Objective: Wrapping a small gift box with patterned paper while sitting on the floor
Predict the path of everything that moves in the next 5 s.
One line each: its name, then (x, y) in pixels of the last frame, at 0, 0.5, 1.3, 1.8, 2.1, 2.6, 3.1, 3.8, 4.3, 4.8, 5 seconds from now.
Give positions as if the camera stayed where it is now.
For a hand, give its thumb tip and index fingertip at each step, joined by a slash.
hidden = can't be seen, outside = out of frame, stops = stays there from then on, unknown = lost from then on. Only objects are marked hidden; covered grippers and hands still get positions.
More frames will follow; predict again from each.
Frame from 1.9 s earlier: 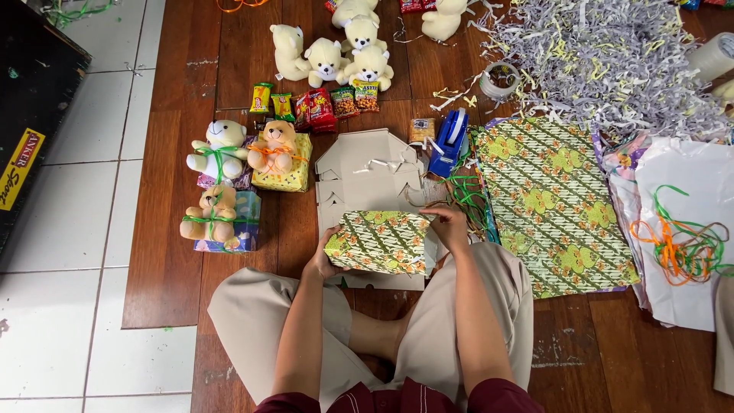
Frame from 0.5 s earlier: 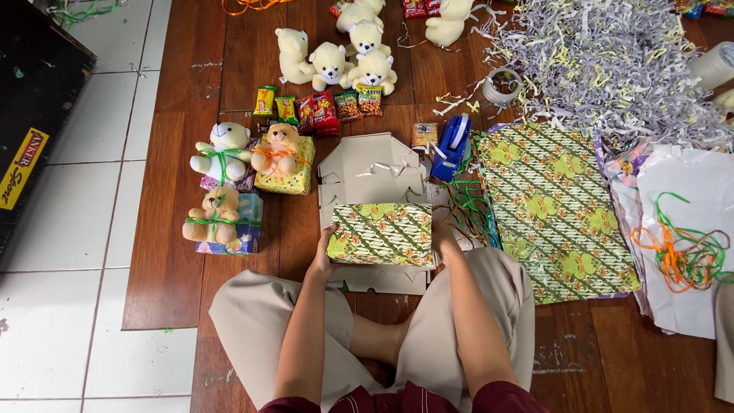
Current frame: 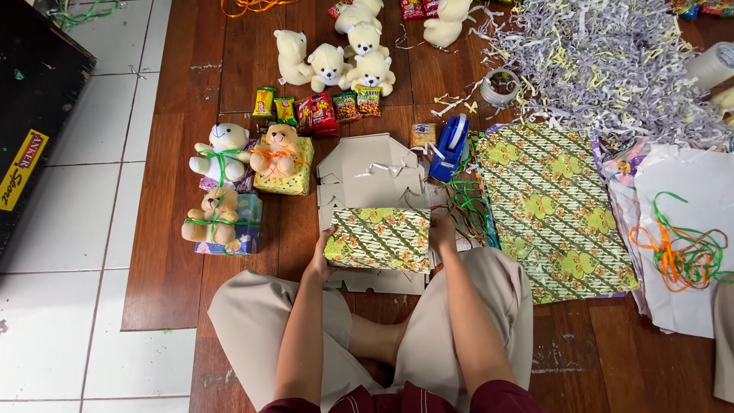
gift box in green floral patterned paper: (378, 239) (381, 245) (385, 240) (384, 239) (385, 240) (385, 242) (372, 214) (367, 219) (366, 200) (390, 210) (375, 222)
left hand: (331, 226)/(339, 235) (338, 225)/(344, 238) (343, 223)/(355, 239) (339, 222)/(351, 236) (341, 222)/(352, 237) (342, 221)/(353, 235) (324, 217)/(340, 226) (318, 222)/(341, 232) (324, 219)/(338, 219) (342, 229)/(335, 209) (345, 225)/(343, 210)
right hand: (429, 226)/(421, 230) (429, 221)/(415, 213) (445, 214)/(431, 201) (438, 215)/(431, 200) (438, 216)/(432, 207) (441, 220)/(429, 209) (429, 211)/(434, 201) (415, 239)/(417, 209) (426, 223)/(432, 199) (401, 236)/(416, 203) (388, 245)/(402, 205)

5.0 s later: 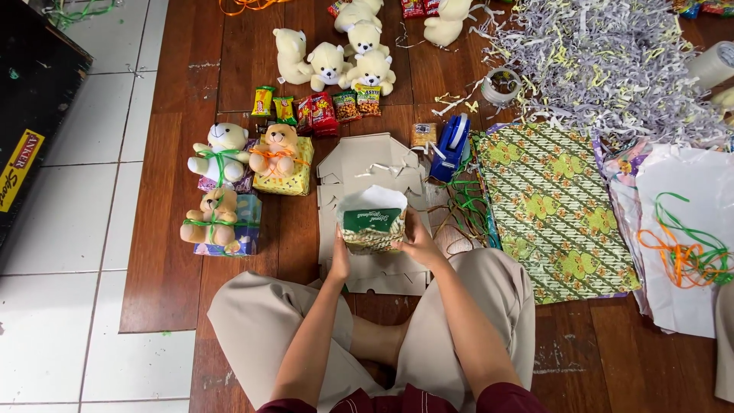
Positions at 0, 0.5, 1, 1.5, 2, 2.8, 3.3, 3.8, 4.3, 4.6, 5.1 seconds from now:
left hand: (343, 226)/(341, 210) (347, 249)/(335, 218) (355, 249)/(367, 219) (351, 204)/(351, 191) (366, 204)/(368, 198) (365, 197)/(373, 190) (367, 194)/(369, 194) (361, 198)/(370, 184) (368, 205)/(343, 172) (373, 205)/(372, 201) (369, 205)/(373, 200)
right hand: (386, 245)/(400, 205) (388, 253)/(405, 208) (380, 253)/(389, 210) (381, 254)/(381, 218) (384, 254)/(378, 221) (384, 250)/(376, 221) (384, 253)/(375, 223) (392, 249)/(378, 218) (371, 226)/(382, 207) (381, 216)/(383, 204) (382, 200)/(374, 197)

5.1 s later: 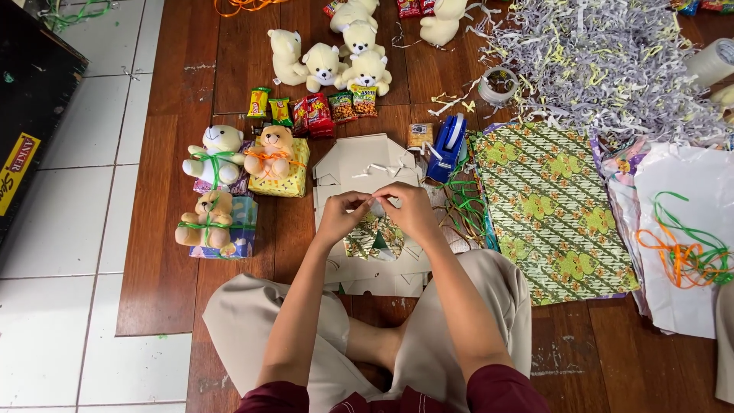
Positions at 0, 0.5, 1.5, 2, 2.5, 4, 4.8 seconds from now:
left hand: (369, 204)/(373, 200) (364, 205)/(372, 201) (367, 204)/(371, 199) (366, 204)/(373, 197) (371, 198)/(371, 193) (377, 198)/(380, 199) (366, 254)/(357, 239)
right hand: (382, 200)/(374, 197) (381, 206)/(377, 197) (381, 203)/(379, 202) (380, 199)/(383, 190) (394, 220)/(385, 204) (391, 223)/(380, 213) (398, 252)/(402, 248)

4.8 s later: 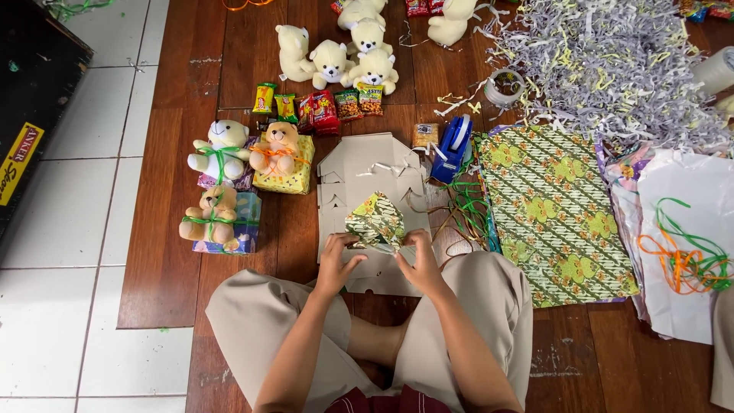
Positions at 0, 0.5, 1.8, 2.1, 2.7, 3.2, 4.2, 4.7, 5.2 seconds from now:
gift box in green floral patterned paper: (375, 224) (370, 225) (376, 233) (376, 231) (376, 233) (375, 239) stops
left hand: (367, 254)/(358, 239) (357, 237)/(357, 237) (364, 235)/(364, 236) (367, 236)/(360, 233) (369, 238)/(361, 233) (372, 250)/(364, 223) (358, 251)/(373, 245) stops
right hand: (399, 252)/(403, 247) (395, 233)/(398, 236) (398, 232)/(399, 228) (399, 230)/(400, 226) (395, 231)/(398, 227) (394, 237)/(399, 232) (403, 247)/(386, 245) (389, 239)/(379, 240) (396, 242)/(402, 218)

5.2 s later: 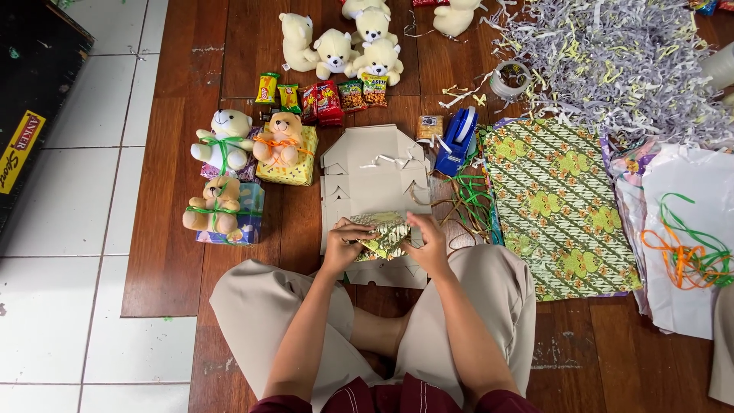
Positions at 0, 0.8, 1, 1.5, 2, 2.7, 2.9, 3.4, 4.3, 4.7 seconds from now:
gift box in green floral patterned paper: (380, 235) (378, 235) (377, 235) (376, 231) (378, 224) (377, 218) stops
left hand: (360, 243)/(376, 235) (358, 235)/(365, 230) (355, 233)/(364, 230) (358, 229)/(366, 225) (378, 238)/(378, 229) (375, 231)/(381, 227) (374, 230)/(379, 225) (381, 229)/(378, 227) (380, 232)/(381, 218) (381, 231)/(381, 219)
right hand: (400, 237)/(406, 212) (400, 230)/(396, 228) (395, 230)/(388, 233) (388, 241)/(378, 230) (389, 232)/(377, 229) (383, 234)/(381, 236) (380, 236)/(380, 235) (388, 235)/(385, 229) (383, 232)/(382, 210) (434, 189)/(435, 177)

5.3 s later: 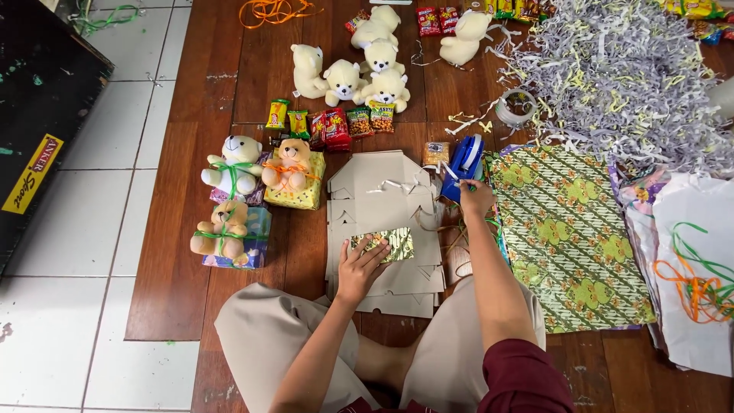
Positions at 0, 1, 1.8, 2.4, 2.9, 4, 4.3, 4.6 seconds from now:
left hand: (391, 260)/(391, 247) (390, 261)/(391, 247) (388, 258)/(387, 244) (385, 257)/(386, 242) stops
right hand: (461, 182)/(464, 183) (457, 199)/(457, 197) (403, 263)/(402, 264) (394, 261)/(396, 260) (391, 265)/(396, 260) (392, 257)/(381, 251) stops

